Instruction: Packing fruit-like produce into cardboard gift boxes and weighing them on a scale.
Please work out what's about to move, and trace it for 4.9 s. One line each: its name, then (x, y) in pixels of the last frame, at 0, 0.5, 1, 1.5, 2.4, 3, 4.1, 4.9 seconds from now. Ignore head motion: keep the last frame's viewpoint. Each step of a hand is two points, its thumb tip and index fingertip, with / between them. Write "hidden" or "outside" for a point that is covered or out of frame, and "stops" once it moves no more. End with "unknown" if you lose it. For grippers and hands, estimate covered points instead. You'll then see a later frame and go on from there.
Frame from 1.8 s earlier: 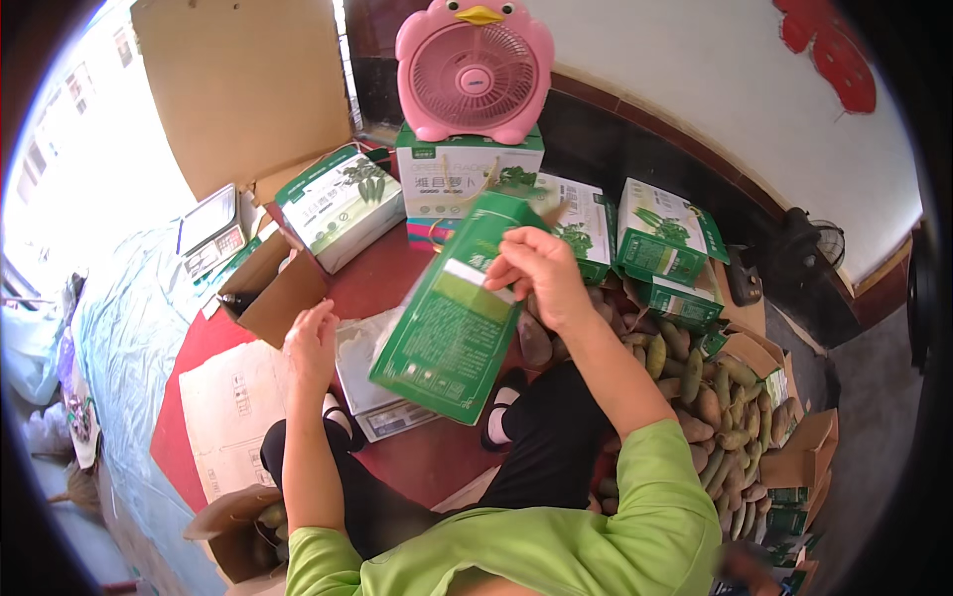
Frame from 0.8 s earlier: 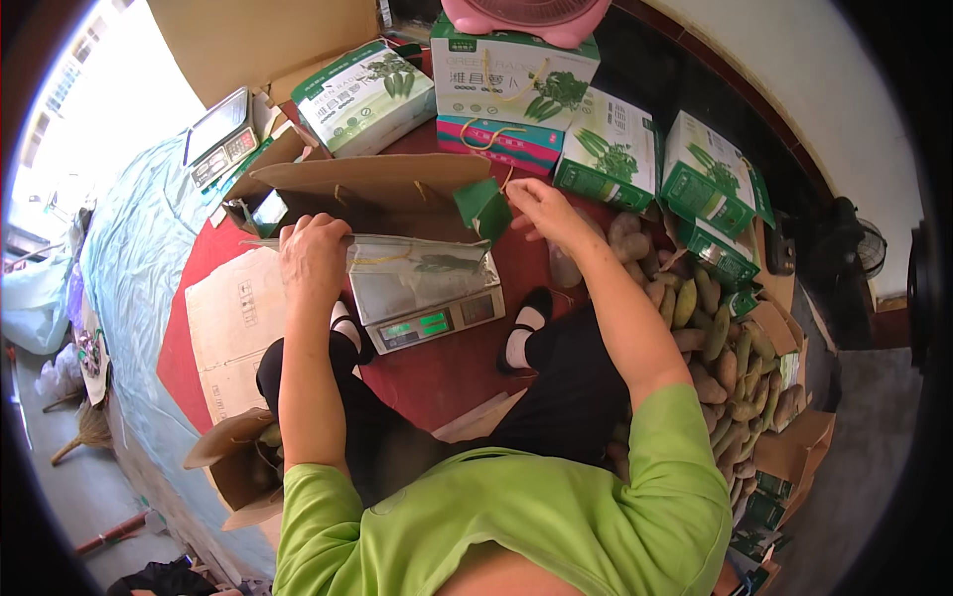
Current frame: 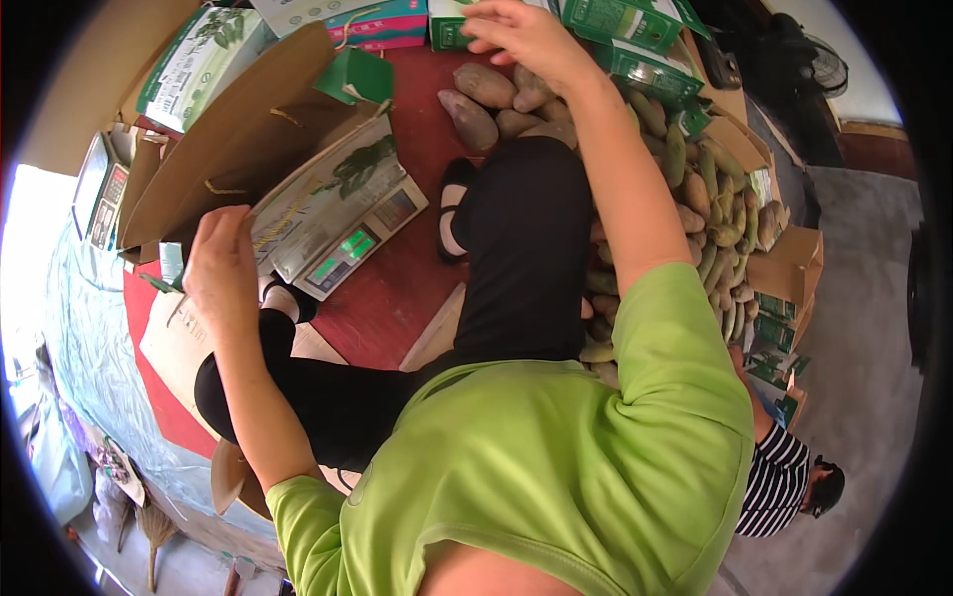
green and white cardboard gift box: (268, 164) (269, 177) (288, 158) (287, 162) (270, 167) (261, 182) (275, 162) (294, 152)
green radish: hidden (659, 313) (659, 313) (659, 313) (623, 307) (576, 136) (348, 114) (348, 114)
left hand: (244, 219)/(243, 208) (220, 254)/(213, 243) (226, 232)/(225, 219) (221, 228)/(219, 213) (235, 230)/(236, 217) (241, 235)/(240, 223) (240, 224)/(242, 213) (231, 217)/(229, 204)
right hand: (472, 36)/(472, 19) (542, 235)/(545, 233) (544, 286)/(546, 285) (574, 294)/(575, 292) (611, 325)/(609, 307) (605, 154)/(619, 122) (536, 116)/(535, 101) (565, 315)/(566, 312)

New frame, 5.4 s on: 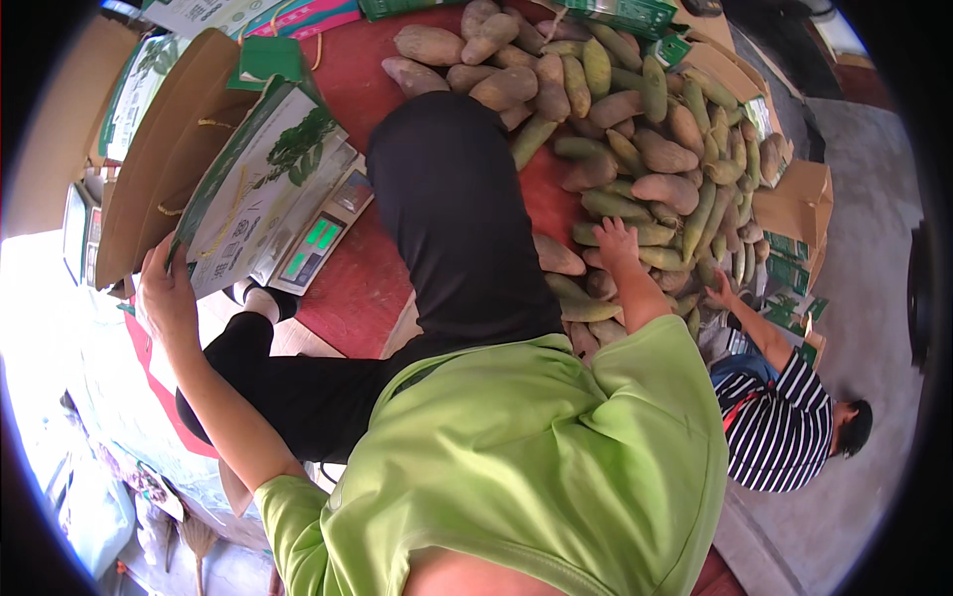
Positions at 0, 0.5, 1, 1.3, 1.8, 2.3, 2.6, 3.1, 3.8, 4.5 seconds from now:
green and white cardboard gift box: (223, 171) (204, 187) (191, 201) (190, 201) (184, 205) (190, 189) (198, 183) (217, 171) (224, 165) (210, 170)
green radish with root tail: hidden (610, 236) (594, 177) (574, 77) (147, 96) hidden hidden hidden hidden hidden
left hand: (177, 248)/(175, 232) (179, 248)/(178, 237) (184, 248)/(186, 238) (187, 249)/(187, 237) (191, 248)/(191, 236) (186, 252)/(193, 237) (185, 245)/(188, 233) stops
right hand: (601, 248)/(599, 230) (604, 254)/(601, 247) (585, 205)/(590, 179) (567, 95)/(578, 74) (148, 81)/(153, 17) (154, 230)/(144, 197) (283, 34)/(275, 19) (540, 241)/(541, 241) (574, 221)/(573, 212) (582, 213)/(580, 204)

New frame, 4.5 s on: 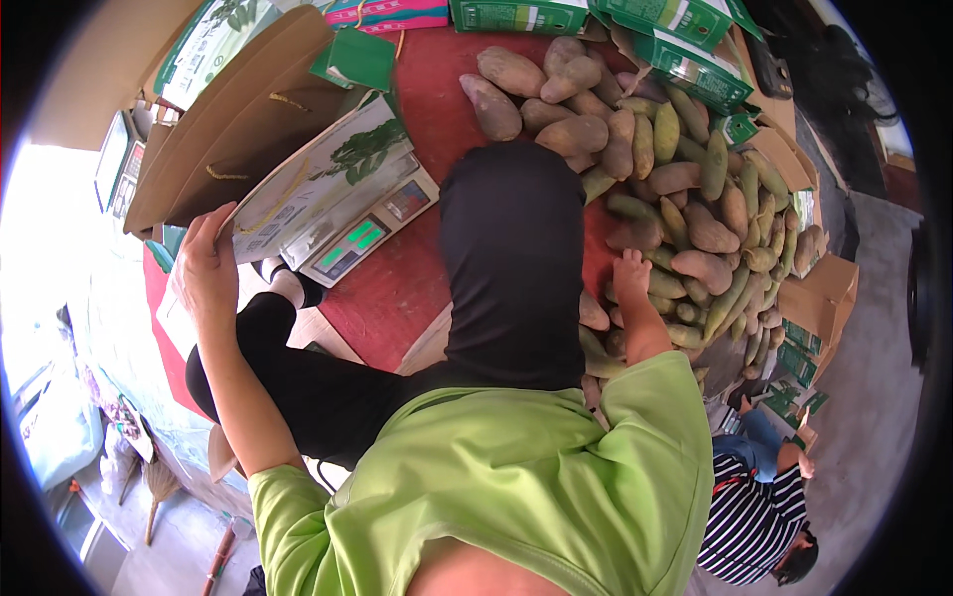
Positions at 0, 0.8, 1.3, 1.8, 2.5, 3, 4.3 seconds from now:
green and white cardboard gift box: (276, 149) (251, 175) (243, 177) (238, 182) (257, 171) (287, 146) (270, 148)
green radish: (655, 280) (645, 228) (624, 95) (254, 78) hidden hidden (305, 173)
left hand: (225, 225)/(230, 205) (233, 223)/(239, 207) (235, 222)/(241, 205) (236, 223)/(245, 204) (234, 220)/(235, 205) (227, 221)/(231, 202) (254, 239)/(262, 212)
right hand: (621, 272)/(621, 262) (650, 264)/(656, 238) (681, 123)/(710, 80) (204, 93)/(170, 39) (586, 162)/(587, 154) (559, 297)/(557, 302) (558, 271)/(547, 255)

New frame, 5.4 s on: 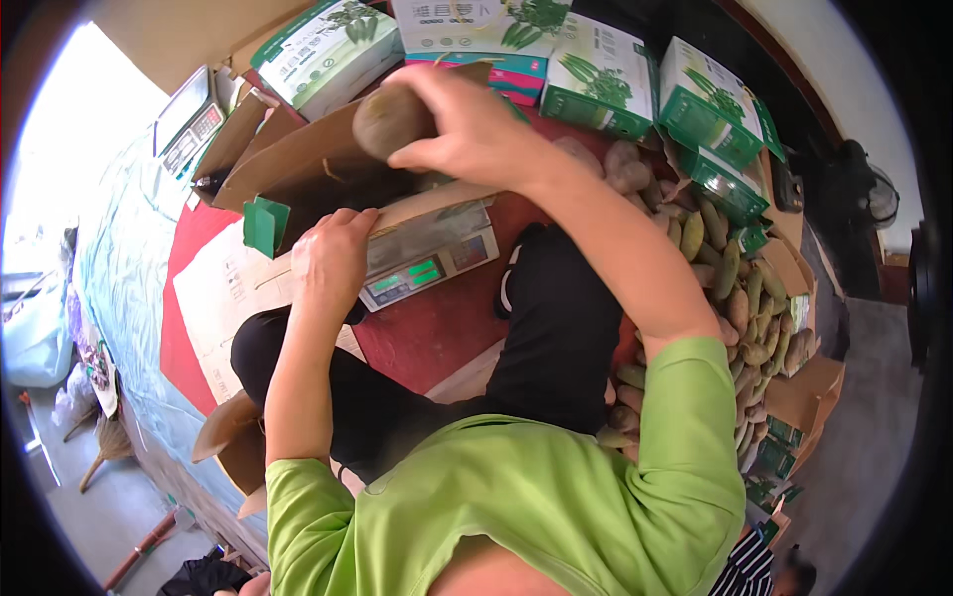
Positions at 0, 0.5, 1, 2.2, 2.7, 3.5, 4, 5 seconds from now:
green and white cardboard gift box: (365, 179) (391, 172) (400, 163) (394, 168) (379, 167) (374, 177) (377, 175) (407, 171)
brownish green radish: (392, 122) hidden hidden (372, 186) (372, 186) hidden hidden hidden
long green radish: (629, 277) (629, 277) (629, 277) (605, 269) (597, 244) (528, 84) (347, 169) hidden
left hand: (359, 235)/(372, 213) (355, 219)/(361, 207) (353, 212)/(355, 202) (350, 244)/(364, 213) (357, 232)/(365, 212) (358, 227)/(368, 214) (360, 226)/(371, 214) (350, 211)/(355, 195)
right hand: (414, 146)/(409, 73) (620, 199)/(622, 183) (587, 336)/(588, 335) (595, 296)/(593, 287) (607, 268)/(613, 252) (584, 109)/(609, 35) (333, 172)/(328, 127) (608, 346)/(608, 341)

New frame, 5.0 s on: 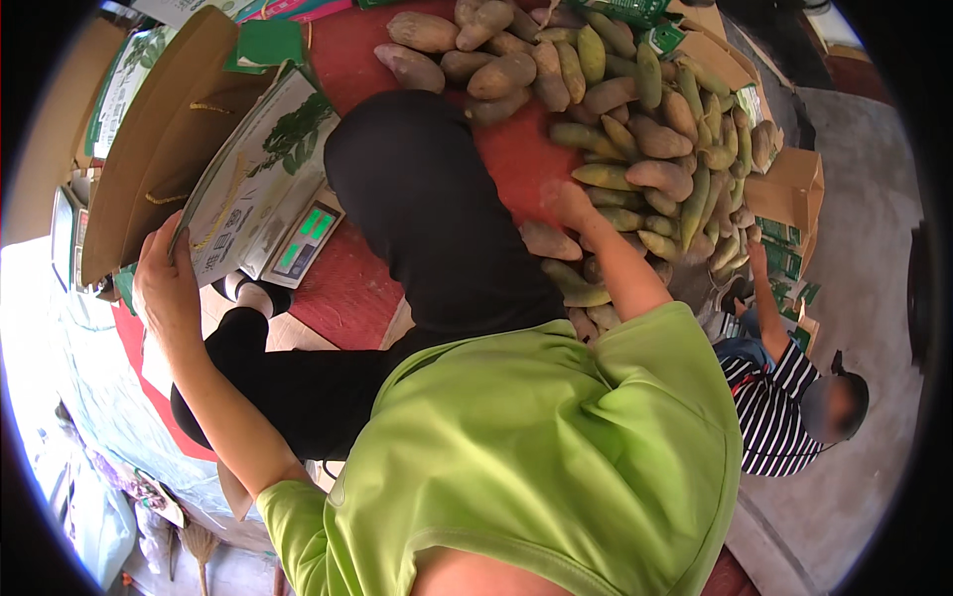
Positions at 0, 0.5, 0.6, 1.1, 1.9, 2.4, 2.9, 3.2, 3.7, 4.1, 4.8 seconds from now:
green and white cardboard gift box: (209, 156) (220, 154) (211, 159) (208, 160) (182, 182) (182, 188) (184, 190) (177, 200) (175, 197) (188, 168) (213, 149)
plump pale green radish: (615, 219) (615, 219) (615, 219) (614, 218) (605, 199) (581, 133) outside (204, 127) (256, 131) stops
left hand: (178, 233)/(176, 215) (175, 229)/(172, 213) (173, 234)/(170, 216) (177, 237)/(176, 220) (192, 247)/(192, 225) (208, 258)/(200, 227) (228, 258)/(214, 227) (234, 250)/(213, 228) (219, 244)/(210, 213) (194, 236)/(192, 205) (167, 225)/(151, 200)
right hand: (547, 201)/(544, 197) (553, 238)/(551, 232) (562, 230)/(560, 223) (581, 233)/(575, 211) (581, 216)/(577, 194) (577, 139)/(592, 114) unknown

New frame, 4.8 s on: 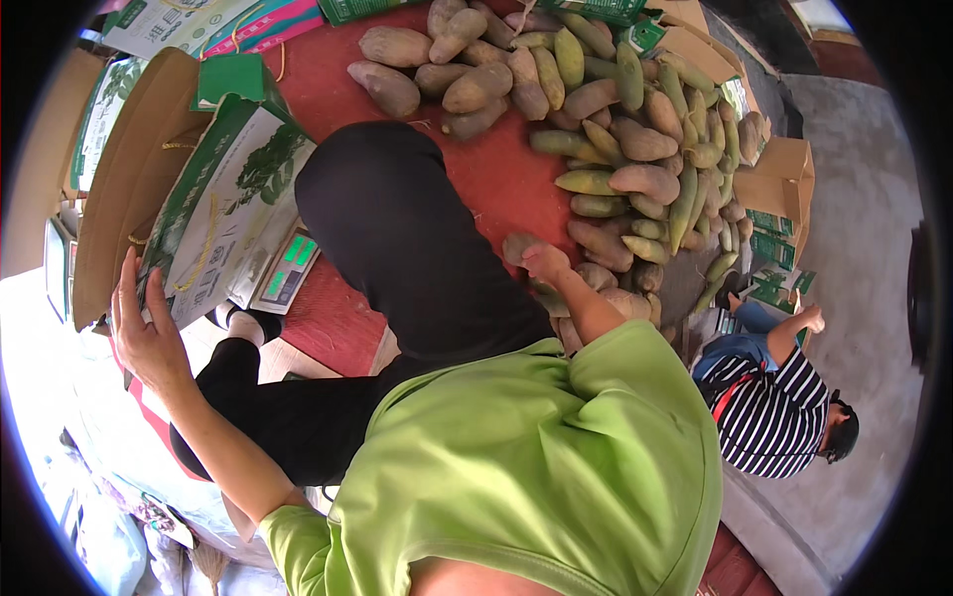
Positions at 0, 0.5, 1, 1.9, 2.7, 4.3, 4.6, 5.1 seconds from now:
green and white cardboard gift box: (186, 194) (190, 199) (197, 194) (161, 228) (150, 247) (173, 244) (182, 214) (182, 217)
long slender green radish: hidden hidden (647, 236) (599, 209) (201, 17) hidden hidden hidden
left hand: (150, 273)/(132, 249) (135, 276)/(124, 254) (138, 276)/(126, 257) (198, 278)/(186, 265) (205, 264)/(191, 240) (136, 285)/(119, 266) (131, 286)/(117, 265) (127, 280)/(115, 262)
right hand: (526, 263)/(525, 260) (538, 252)/(539, 250) (629, 244)/(628, 237) (602, 214)/(609, 205) unknown

